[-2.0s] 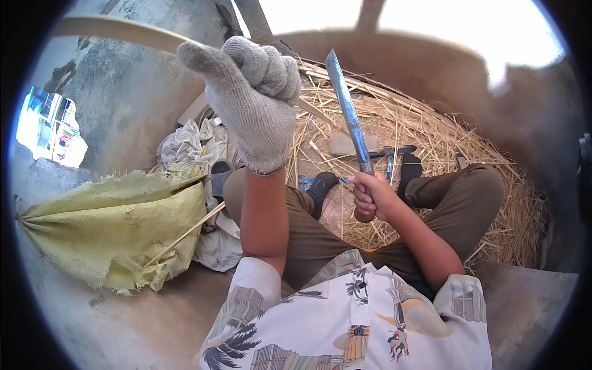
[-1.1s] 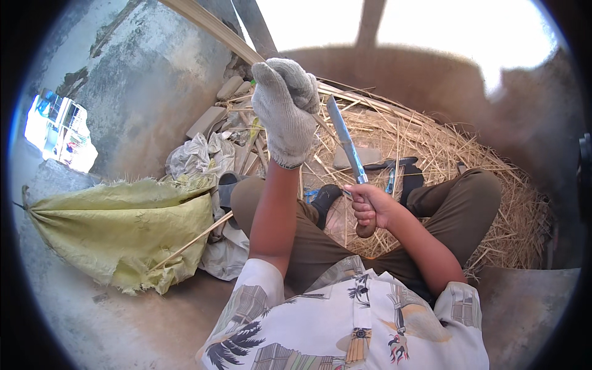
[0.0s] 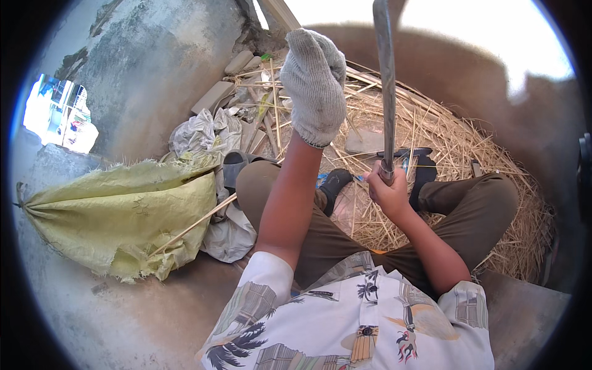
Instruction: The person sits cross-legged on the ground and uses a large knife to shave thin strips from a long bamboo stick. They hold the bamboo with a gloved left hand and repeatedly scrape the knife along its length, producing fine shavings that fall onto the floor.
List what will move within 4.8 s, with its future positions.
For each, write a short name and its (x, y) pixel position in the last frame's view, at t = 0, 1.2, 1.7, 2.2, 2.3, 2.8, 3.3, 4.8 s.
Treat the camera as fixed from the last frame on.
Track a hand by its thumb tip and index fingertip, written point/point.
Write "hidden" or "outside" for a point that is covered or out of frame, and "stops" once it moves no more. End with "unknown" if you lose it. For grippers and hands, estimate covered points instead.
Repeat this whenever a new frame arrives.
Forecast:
large knife with wooden handle: (388, 125) (369, 130) (381, 128) (385, 125) (383, 127) (335, 127) (414, 143) (399, 137)
long flat bamboo strip: (296, 32) (218, 74) (238, 183) (187, 207) (187, 213) (181, 201) (172, 173) (288, 27)
left hand: (292, 36)/(322, 71) (144, 120)/(253, 105) (73, 302)/(142, 274) (72, 305)/(106, 291) (76, 310)/(108, 297) (77, 301)/(107, 286) (72, 267)/(104, 250) (289, 35)/(313, 61)
right hand: (365, 177)/(371, 186) (369, 172)/(374, 178) (383, 166)/(384, 171) (379, 165)/(381, 173) (377, 168)/(381, 176) (377, 170)/(384, 167) (398, 160)/(400, 165) (368, 180)/(374, 192)

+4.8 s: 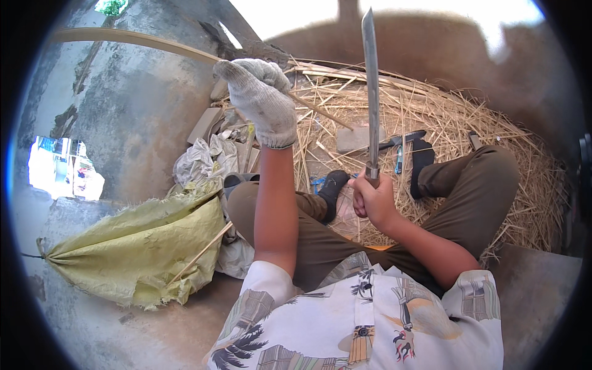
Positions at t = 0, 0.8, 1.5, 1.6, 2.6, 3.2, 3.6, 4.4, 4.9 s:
large knife with wooden handle: (374, 129) (341, 152) (362, 132) (344, 142) (386, 115) (330, 150) (362, 123) (335, 153) (334, 153)
long flat bamboo strip: (220, 62) (215, 83) (215, 80) (217, 78) (208, 81) (208, 68) (191, 82) (211, 75) (204, 77)
left hand: (220, 71)/(257, 83) (202, 93)/(251, 95) (209, 88)/(255, 95) (211, 88)/(258, 93) (204, 92)/(250, 96) (200, 79)/(243, 84) (188, 92)/(234, 97) (203, 86)/(249, 95) (199, 90)/(243, 97)
right hand: (351, 181)/(359, 191) (341, 202)/(352, 209) (350, 194)/(356, 203) (343, 201)/(351, 208) (358, 185)/(366, 191) (346, 206)/(353, 212) (349, 192)/(358, 197) (344, 209)/(351, 217) (343, 210)/(349, 217)

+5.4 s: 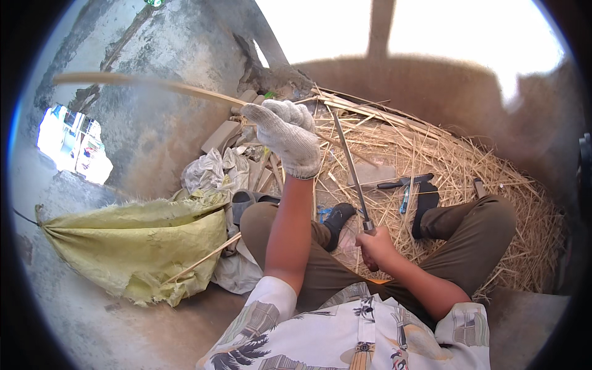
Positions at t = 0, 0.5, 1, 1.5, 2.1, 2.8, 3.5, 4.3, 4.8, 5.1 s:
large knife with wooden handle: (357, 188) (355, 189) (383, 172) (361, 182) (362, 176) (394, 154) (386, 154) (392, 168) (361, 188) (400, 159)
long flat bamboo strip: (245, 105) (269, 93) (274, 96) (255, 97) (245, 97) (254, 93) (252, 83) (258, 83) (252, 79) (252, 75)
left hand: (245, 107)/(283, 123) (264, 100)/(296, 122) (269, 105)/(303, 125) (241, 106)/(284, 118) (229, 107)/(274, 121) (237, 105)/(284, 121) (240, 98)/(288, 120) (249, 98)/(295, 121) (240, 97)/(287, 115) (251, 91)/(300, 109)
right hand: (356, 238)/(366, 243) (358, 233)/(363, 241) (364, 226)/(368, 235) (364, 233)/(369, 238) (364, 228)/(372, 235) (373, 216)/(382, 225) (367, 219)/(375, 228) (361, 218)/(368, 228) (358, 225)/(370, 232) (364, 212)/(370, 223)

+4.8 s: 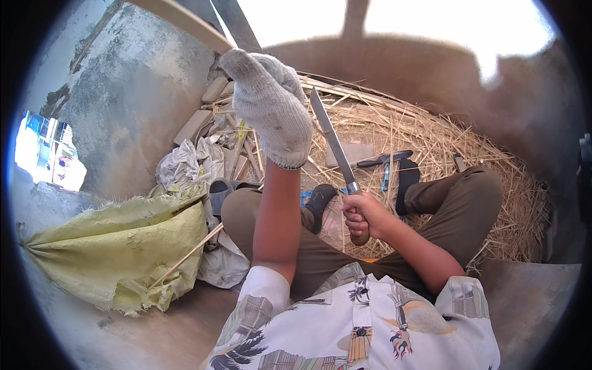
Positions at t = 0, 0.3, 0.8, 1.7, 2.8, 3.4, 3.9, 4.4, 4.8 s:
large knife with wooden handle: (344, 166) (382, 135) (351, 164) (350, 150) (341, 155) (340, 158) (341, 167) (329, 166) (331, 165)
long flat bamboo strip: (231, 50) (232, 45) (226, 47) (236, 64) (235, 68) (228, 73) (219, 54) (206, 53) (211, 60)
left hand: (219, 68)/(268, 89) (232, 61)/(282, 82) (215, 61)/(268, 87) (197, 72)/(250, 89) (199, 78)/(253, 93) (195, 78)/(248, 94) (189, 62)/(245, 87) (188, 63)/(243, 88) (183, 68)/(234, 90)
right hand: (344, 205)/(357, 210) (350, 191)/(357, 201) (348, 197)/(356, 203) (345, 192)/(355, 197) (345, 194)/(350, 201) (346, 195)/(353, 205) (342, 201)/(355, 207) (341, 200)/(349, 208) (334, 199)/(343, 209)

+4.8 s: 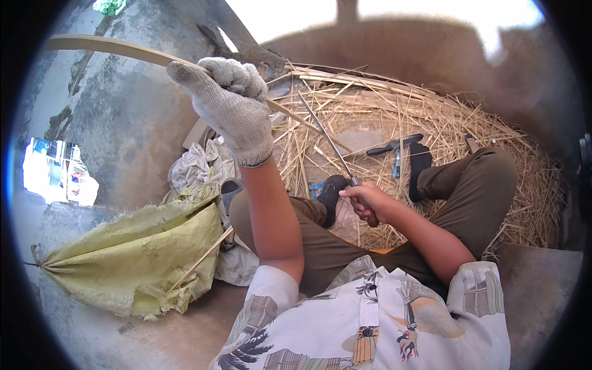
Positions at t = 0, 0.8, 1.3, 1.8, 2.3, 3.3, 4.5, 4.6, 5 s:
large knife with wooden handle: (339, 155) (353, 150) (339, 154) (361, 136) (364, 130) (405, 120) (345, 145) (339, 141) (344, 159)
long flat bamboo strip: (194, 68) (197, 71) (193, 68) (253, 149) (190, 176) (179, 195) (200, 95) (196, 92) (202, 87)
left hand: (167, 80)/(222, 93) (185, 79)/(237, 93) (177, 80)/(234, 94) (80, 229)/(161, 215) (75, 252)/(121, 250) (83, 284)/(117, 271) (209, 93)/(228, 87) (213, 89)/(229, 84) (201, 85)/(240, 86)
right hand: (344, 191)/(353, 200) (356, 188)/(364, 196) (352, 193)/(358, 199) (369, 174)/(374, 179) (360, 175)/(365, 180) (391, 138)/(401, 141) (354, 189)/(358, 196) (351, 187)/(359, 195) (353, 196)/(357, 203)

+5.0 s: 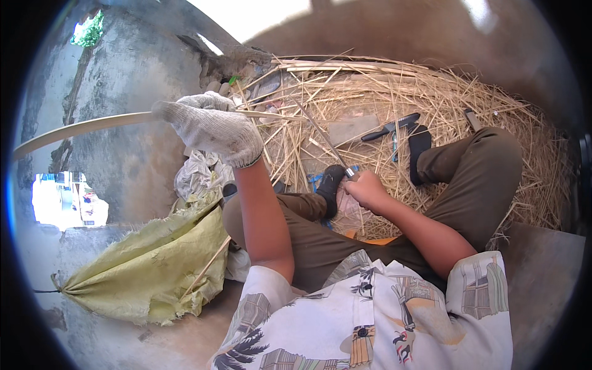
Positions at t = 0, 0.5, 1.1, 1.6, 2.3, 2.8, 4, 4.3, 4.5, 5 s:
large knife with wooden handle: (333, 151) (327, 152) (344, 148) (333, 135) (340, 119) (393, 103) (368, 104) (366, 113) (386, 122) (381, 131)
long flat bamboo strip: (166, 114) (157, 119) (167, 104) (190, 151) (176, 222) (189, 188) (337, 85) (337, 82) (313, 88) (161, 161)
left hand: (163, 114)/(203, 103) (146, 117)/(191, 109) (166, 101)/(211, 100) (90, 199)/(145, 181) (92, 302)/(122, 292) (95, 225)/(113, 221) (340, 113)/(335, 85) (347, 125)/(355, 105) (328, 115)/(329, 97) (149, 156)/(150, 127)
right hand: (346, 188)/(351, 194) (338, 195)/(343, 200) (350, 184)/(356, 187) (349, 178)/(358, 183) (358, 161)/(365, 164) (373, 133)/(376, 141) (356, 132)/(347, 144) (357, 127)/(346, 142) (366, 127)/(360, 140) (361, 138)/(366, 146)

